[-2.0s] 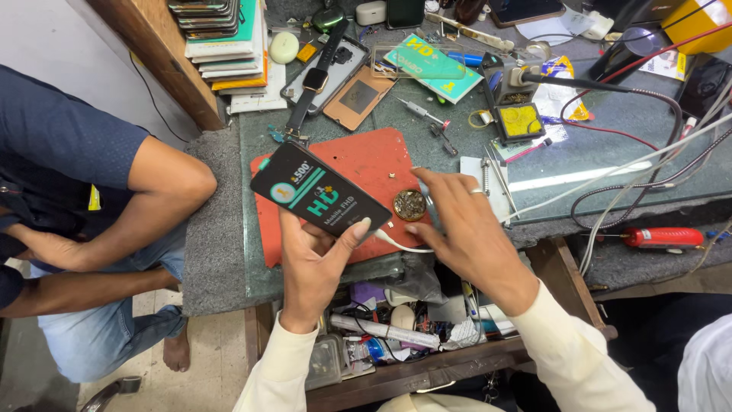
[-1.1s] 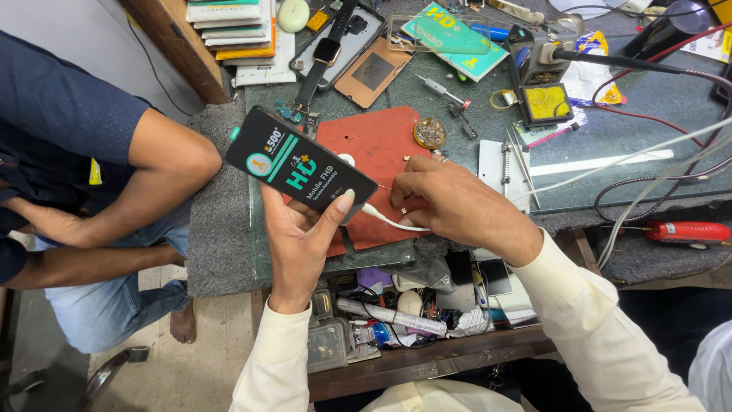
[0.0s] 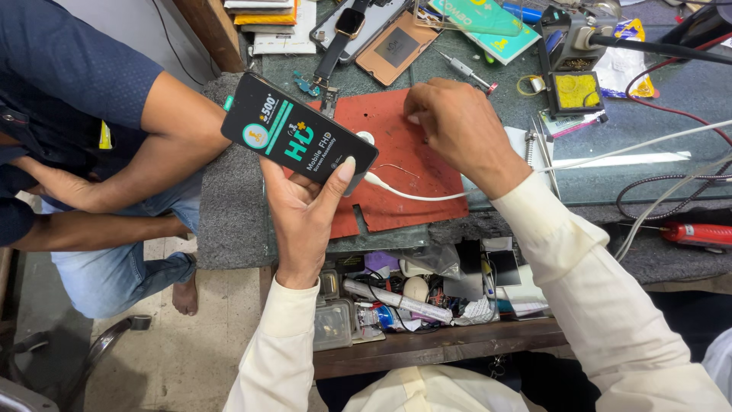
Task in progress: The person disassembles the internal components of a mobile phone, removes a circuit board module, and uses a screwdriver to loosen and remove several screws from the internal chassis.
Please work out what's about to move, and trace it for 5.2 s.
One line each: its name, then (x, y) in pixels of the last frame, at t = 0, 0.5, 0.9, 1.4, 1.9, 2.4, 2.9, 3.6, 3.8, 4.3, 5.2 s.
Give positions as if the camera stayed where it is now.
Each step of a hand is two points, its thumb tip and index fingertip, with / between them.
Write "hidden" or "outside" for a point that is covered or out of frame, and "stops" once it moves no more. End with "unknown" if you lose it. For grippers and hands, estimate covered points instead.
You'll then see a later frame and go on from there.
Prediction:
black smartphone with open back: (300, 135) (307, 135) (311, 136) (319, 138) (293, 154) (288, 159) (316, 162) (332, 165) (332, 166) (368, 177) (350, 190)
white spool of solder wire: (365, 138) (374, 125) (447, 67) (440, 77) stops
white charging cable: (427, 199) (427, 200) (431, 202) (434, 198) (422, 202) (426, 216) (429, 215) (511, 202) (519, 196) (508, 169) (452, 127)
left hand: (346, 164)/(285, 114) (352, 165)/(300, 120) (355, 169)/(301, 123) (361, 170)/(309, 126) (344, 176)/(312, 146) (348, 180)/(315, 140) (361, 196)/(322, 155) (373, 202)/(336, 162) (375, 204)/(335, 156) (255, 158)/(234, 134) (278, 149)/(272, 132)
right hand: (422, 112)/(413, 111) (378, 134)/(360, 110) (452, 71)/(435, 57) (412, 119)/(403, 102) (614, 263)/(618, 237) outside (409, 249)/(412, 239) (391, 204)/(389, 176) (395, 204)/(394, 183) (432, 187)/(420, 173) (403, 217)/(388, 199)

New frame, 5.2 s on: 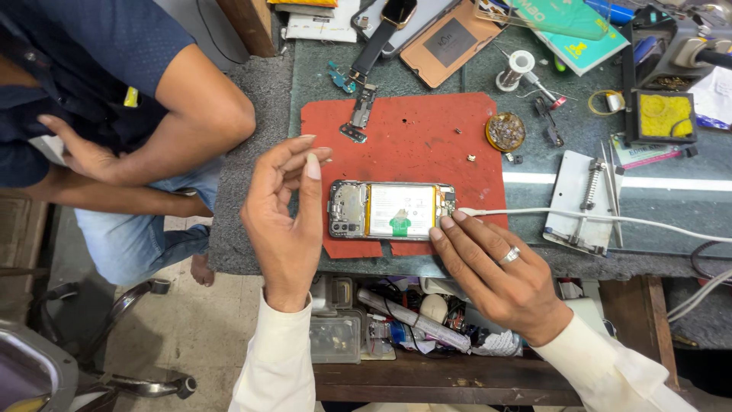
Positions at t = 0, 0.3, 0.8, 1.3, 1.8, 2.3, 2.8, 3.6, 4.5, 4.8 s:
black smartphone with open back: (391, 211) (397, 214) (406, 218) stops
small black phone circuit module: (363, 106) (363, 106) (379, 109) (437, 150) (491, 175) (489, 177) (496, 180) (500, 175) (494, 189) (496, 190)
left hand: (314, 163)/(308, 139) (338, 145)/(333, 122) (372, 130)/(363, 108) (405, 162)/(417, 140) (473, 191)/(478, 167) (450, 151)/(455, 156) (421, 149)/(412, 142) (448, 179)/(454, 144) (468, 201)/(475, 186) (462, 203)/(474, 189)
right hand: (448, 248)/(434, 228) (445, 251)/(443, 230) (487, 241)/(492, 223) (513, 221)/(525, 191) (499, 184)/(505, 152) (499, 185)/(508, 160) (504, 190)/(517, 168) (515, 185)/(523, 158) (502, 197)/(508, 184) (501, 200)/(509, 184)

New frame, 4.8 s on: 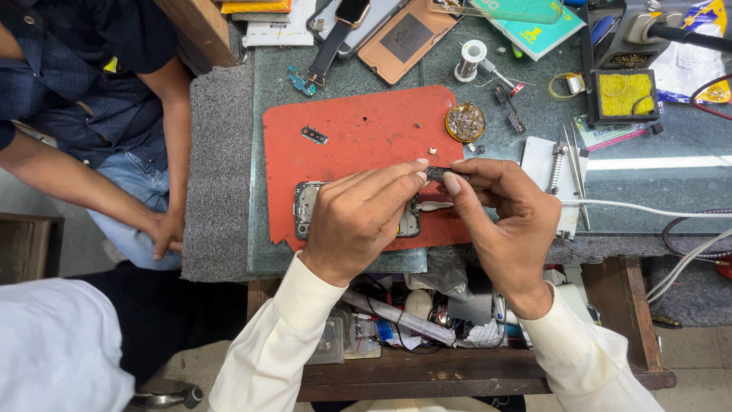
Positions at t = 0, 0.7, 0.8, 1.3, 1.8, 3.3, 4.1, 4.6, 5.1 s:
small black phone circuit module: (441, 174) (435, 173) (436, 169) (436, 169) (433, 168) (438, 182) (411, 216) (406, 228) (468, 190)
left hand: (412, 189)/(419, 174) (408, 184)/(408, 175) (398, 179)/(396, 169) (388, 166)/(386, 143) (412, 182)/(386, 121) (344, 167)/(343, 113) (382, 229)/(380, 205) (388, 230)/(384, 195) (400, 245)/(401, 218)
right hand: (452, 182)/(460, 165) (446, 183)/(451, 163) (446, 180)/(452, 159) (451, 182)/(457, 160) (446, 187)/(464, 166) (461, 191)/(462, 179) (436, 218)/(436, 210) (418, 249)/(424, 225) (472, 193)/(485, 183)

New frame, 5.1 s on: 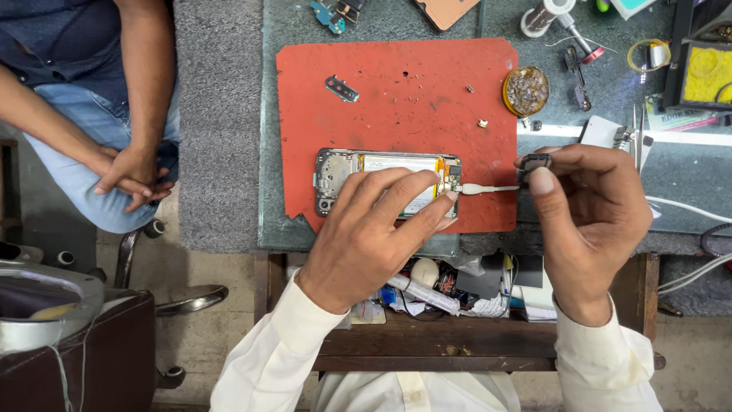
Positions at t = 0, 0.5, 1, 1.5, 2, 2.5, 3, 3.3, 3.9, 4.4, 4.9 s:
small black phone circuit module: (534, 167) (514, 175) (504, 176) (508, 170) (508, 170) (509, 170) (510, 171) (492, 181) (489, 186) (462, 188) (449, 193)
left hand: (440, 226)/(448, 196) (448, 229)/(452, 190) (447, 227)/(446, 174) (449, 218)/(442, 176) (447, 216)/(438, 175) (437, 219)/(429, 174) (426, 215)/(430, 172) (440, 224)/(434, 170) (437, 231)/(435, 180) (435, 234)/(432, 183) (429, 234)/(428, 177)
right hand: (539, 172)/(559, 162) (530, 182)/(518, 162) (481, 202)/(481, 179) (490, 186)/(490, 179) (518, 202)/(514, 177) (527, 177)/(535, 146) (503, 176)/(505, 141) (501, 180)/(509, 155) (500, 194)/(506, 177) (474, 198)/(485, 156) (462, 205)/(468, 168)

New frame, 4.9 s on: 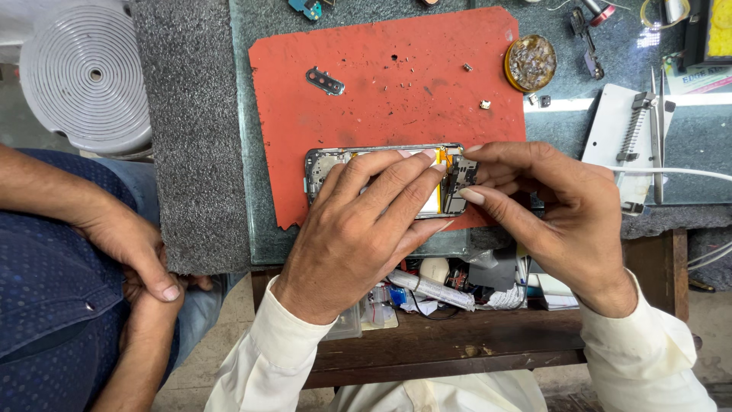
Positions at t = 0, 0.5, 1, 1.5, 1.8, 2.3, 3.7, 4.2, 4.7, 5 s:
left hand: (441, 230)/(437, 168) (441, 229)/(433, 169) (442, 229)/(437, 172) (444, 225)/(446, 175) (442, 227)/(444, 175) (442, 227)/(445, 174) (438, 225)/(452, 195) stops
right hand: (475, 195)/(479, 153) (466, 192)/(469, 149) (459, 191)/(461, 145) (463, 187)/(485, 157) (460, 191)/(478, 171) (498, 229)/(473, 196) (622, 112)/(627, 101) unknown

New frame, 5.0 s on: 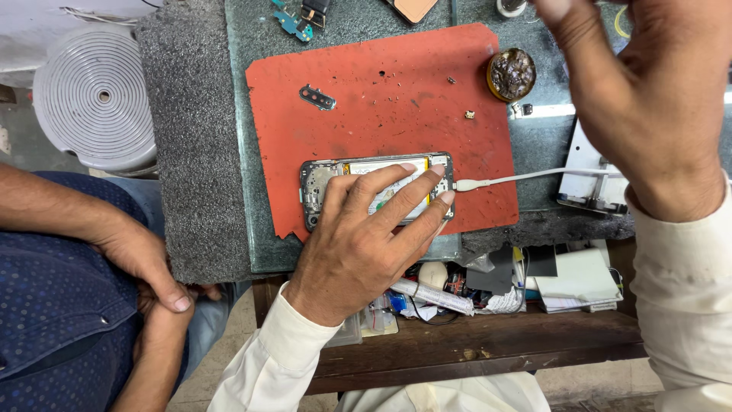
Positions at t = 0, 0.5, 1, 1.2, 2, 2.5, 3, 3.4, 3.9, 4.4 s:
precision screwdriver with red cap: hidden (480, 63) (442, 28) (434, 33) (541, 154) (535, 158) (535, 158) (522, 169) (472, 171) (477, 162)
right hand: (560, 9)/(562, 12) (453, 95)/(465, 77) (429, 54)/outside (425, 58)/outside (511, 160)/(592, 124) (506, 161)/(579, 129) (507, 163)/(578, 136) (495, 169)/(539, 141) (499, 161)/(476, 119) (478, 140)/(474, 106)

